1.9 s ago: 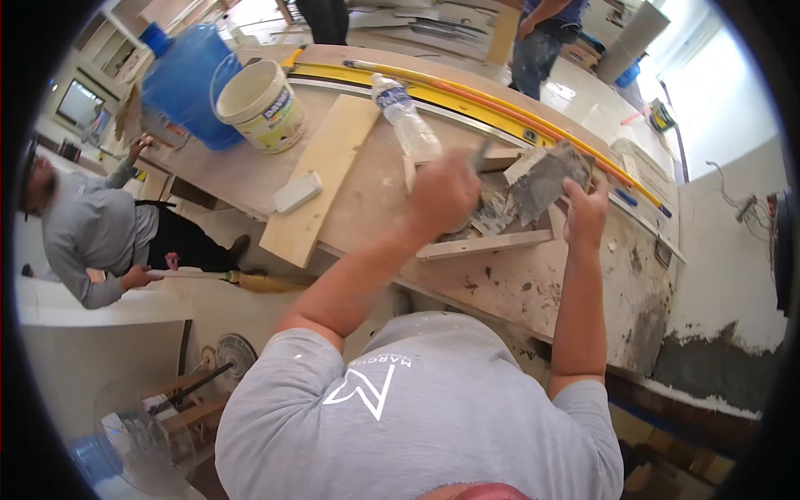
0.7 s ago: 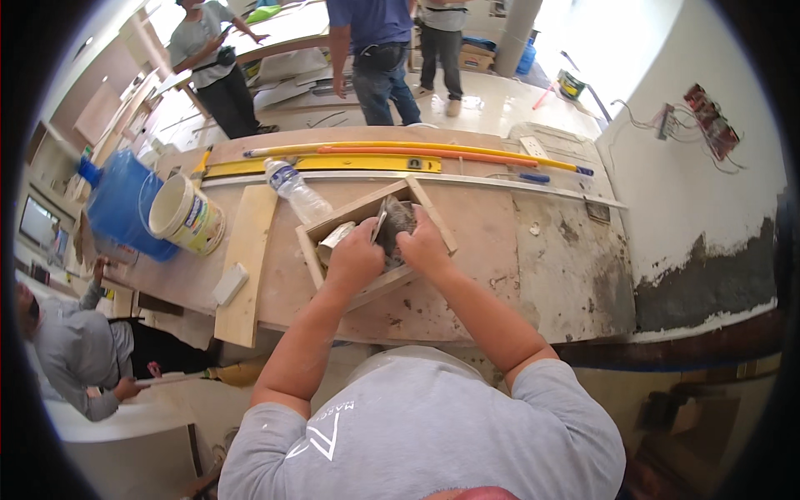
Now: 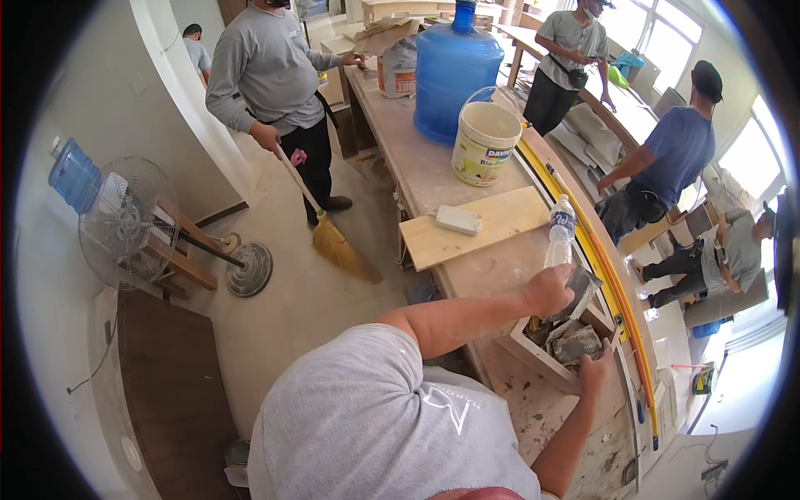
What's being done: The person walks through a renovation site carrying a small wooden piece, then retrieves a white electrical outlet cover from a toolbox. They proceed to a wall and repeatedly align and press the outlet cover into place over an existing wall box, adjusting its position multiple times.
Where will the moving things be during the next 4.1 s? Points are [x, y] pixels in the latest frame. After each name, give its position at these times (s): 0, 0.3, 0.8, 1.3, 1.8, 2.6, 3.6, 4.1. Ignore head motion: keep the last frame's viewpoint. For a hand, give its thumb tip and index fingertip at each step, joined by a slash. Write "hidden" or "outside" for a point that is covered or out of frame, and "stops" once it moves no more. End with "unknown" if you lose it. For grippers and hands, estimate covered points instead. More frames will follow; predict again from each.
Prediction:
dark metal scraper blade with plaster edge: [579, 290] [547, 274] [541, 257] [536, 244] [534, 237] [577, 330] [565, 323] [565, 323]
cement-crusted gray scraper: [576, 345] [595, 333] [586, 326] [580, 341] [583, 343] [583, 343] [583, 343] hidden
small white paper cup: [554, 302] [554, 302] [554, 302] [554, 302] [549, 296] [606, 417] [603, 425] hidden
left hand: [567, 288]/[570, 276] [536, 261]/[536, 243] [532, 244]/[536, 230] [528, 234]/[530, 218] [527, 229]/[526, 213] [583, 330]/[593, 313] [350, 361]/[341, 353] [275, 395]/[266, 398]
right hand: [588, 359]/[608, 341] [608, 345]/[627, 331] [598, 328]/[616, 319] [591, 341]/[606, 328] [544, 310]/[557, 286] [602, 419]/[610, 420] [538, 361]/[553, 349] [541, 339]/[560, 329]

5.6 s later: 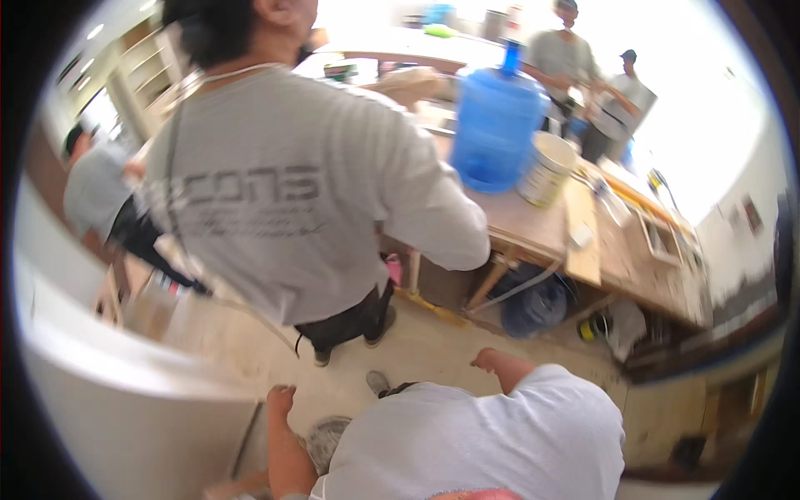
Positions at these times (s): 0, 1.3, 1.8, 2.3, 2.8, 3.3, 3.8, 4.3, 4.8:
left hand: [294, 389]/[288, 390] [206, 338]/[204, 348] [191, 279]/[191, 283] [185, 246]/[185, 251] [172, 230]/[172, 235] [176, 209]/[176, 215] [177, 186]/[175, 191] [205, 140]/[205, 143] [244, 116]/[243, 118]
right hand: [465, 366]/[476, 368] [329, 356]/[341, 364] [260, 265]/[267, 268] [221, 205]/[227, 208] [210, 198]/[216, 201] [238, 223]/[243, 231] [229, 156]/[235, 161] [225, 171]/[224, 178] [249, 153]/[247, 158]

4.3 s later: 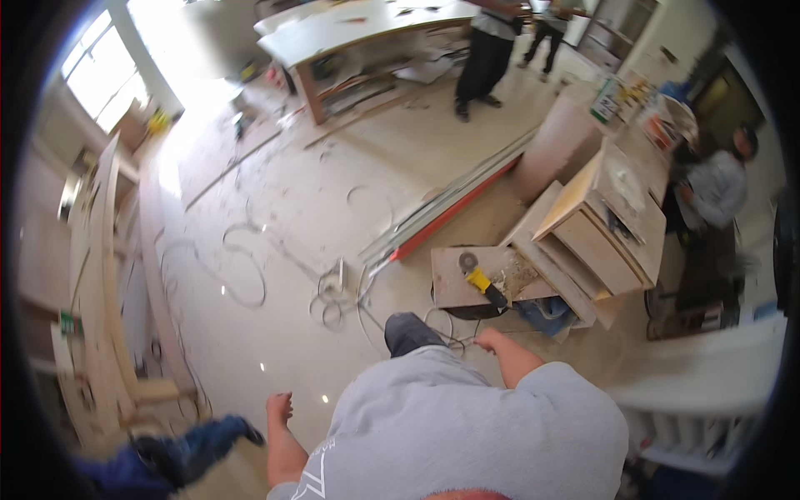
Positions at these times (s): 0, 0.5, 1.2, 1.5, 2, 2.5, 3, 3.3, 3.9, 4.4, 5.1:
left hand: [290, 394]/[291, 395] [291, 271]/[286, 278] [296, 166]/[291, 171] [323, 131]/[316, 133] [368, 102]/[362, 103] [433, 78]/[425, 78] [542, 71]/[541, 72] [552, 76]/[550, 77] [539, 68]/[533, 67] [549, 53]/[544, 54] [569, 51]/[566, 51]
right hand: [467, 343]/[482, 346] [439, 287]/[447, 295] [420, 268]/[419, 274] [411, 214]/[409, 222] [419, 189]/[417, 196] [519, 98]/[522, 108] [542, 78]/[544, 86] [561, 82]/[562, 88] [584, 83]/[583, 86] [592, 72]/[589, 74] [612, 61]/[610, 64]

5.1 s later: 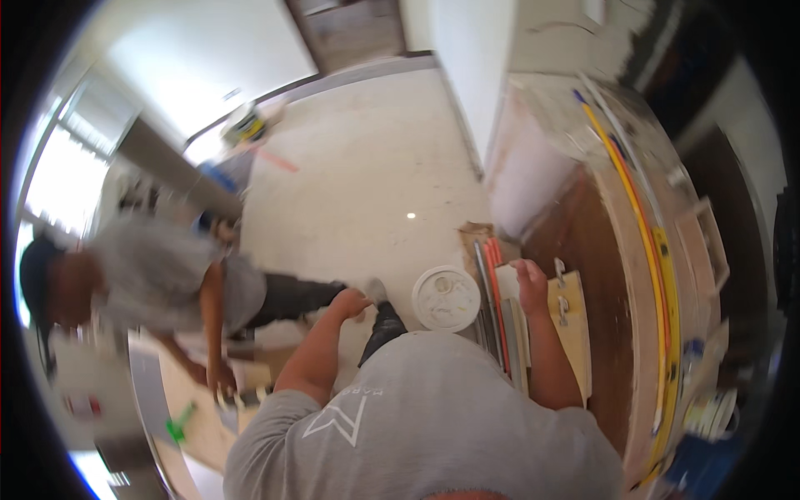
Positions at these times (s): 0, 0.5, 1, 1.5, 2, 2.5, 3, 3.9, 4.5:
white outlet cover plate: hidden [594, 142] [592, 141] [601, 149] [585, 126] [501, 74] [443, 62] [290, 56] [264, 51]
left hand: [375, 301]/[368, 302] [353, 207]/[347, 209] [376, 157]/[373, 157] [374, 128]/[367, 129] [459, 101]/[460, 100] [496, 86]/[504, 95] [449, 55]/[449, 64] [304, 63]/[295, 69] [275, 55]/[268, 62]
right hand: [523, 264]/[517, 267] [535, 191]/[542, 205] [577, 145]/[598, 172] [598, 157]/[616, 174] [568, 133]/[598, 157] [502, 80]/[519, 100] [454, 51]/[447, 63] [316, 52]/[314, 58] [272, 52]/[273, 54]

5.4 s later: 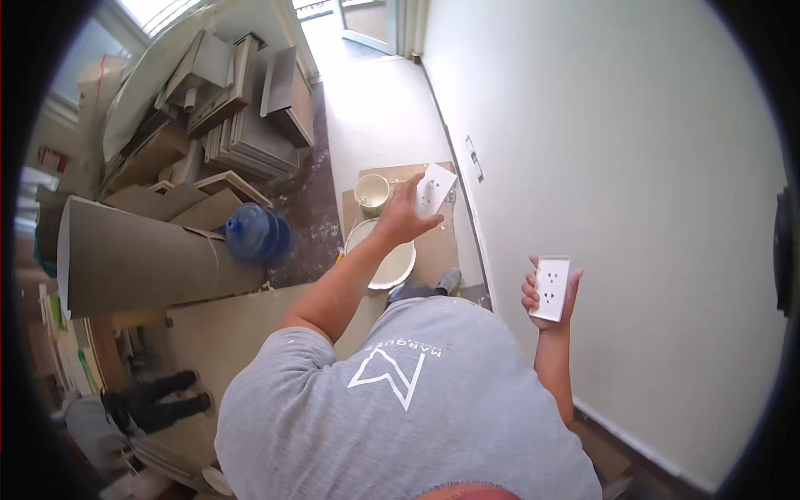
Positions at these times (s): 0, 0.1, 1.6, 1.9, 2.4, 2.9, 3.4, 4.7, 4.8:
white outlet cover plate: [434, 189] [429, 184] [295, 138] [372, 125] [412, 139] [434, 147] [434, 153] stops
white outlet cover plate: [550, 287] [545, 266] [296, 118] [356, 118] [429, 147] [455, 182] [478, 181] stops
left hand: [439, 213]/[425, 178] [433, 209]/[414, 170] [302, 119]/[303, 148] [376, 112]/[382, 128] [420, 129]/[434, 132] [431, 145]/[438, 147] [430, 148]/[439, 152] [427, 151]/[434, 155] [427, 152]/[435, 156]
right hand: [571, 273]/[540, 263] [565, 243]/[530, 237] [286, 136]/[293, 151] [371, 132]/[370, 144] [440, 151]/[428, 165] [464, 188]/[461, 192] [481, 186]/[480, 191] [480, 179]/[480, 197] [480, 177]/[481, 197]

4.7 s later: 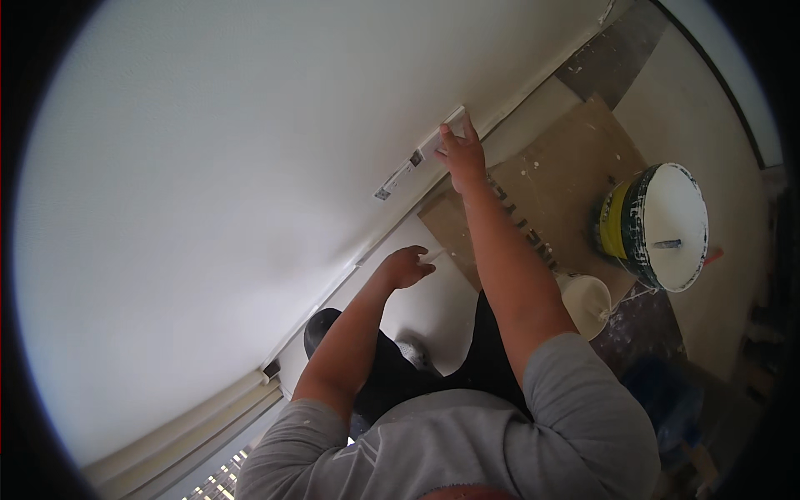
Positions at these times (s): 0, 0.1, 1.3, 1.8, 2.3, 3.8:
white outlet cover plate: [431, 256] [432, 254] [438, 221] [443, 231] [444, 238] [430, 204]
white outlet cover plate: [442, 132] [442, 130] [439, 132] [438, 133] [438, 131] [444, 192]
left hand: [430, 268]/[421, 251] [433, 267]/[424, 250] [440, 239]/[412, 193] [445, 250]/[426, 208] [442, 255]/[432, 223] [447, 221]/[437, 195]
right hand: [441, 127]/[464, 117] [438, 127]/[464, 115] [464, 109]/[457, 119] [462, 107]/[457, 124] [456, 105]/[455, 124] [430, 171]/[437, 186]

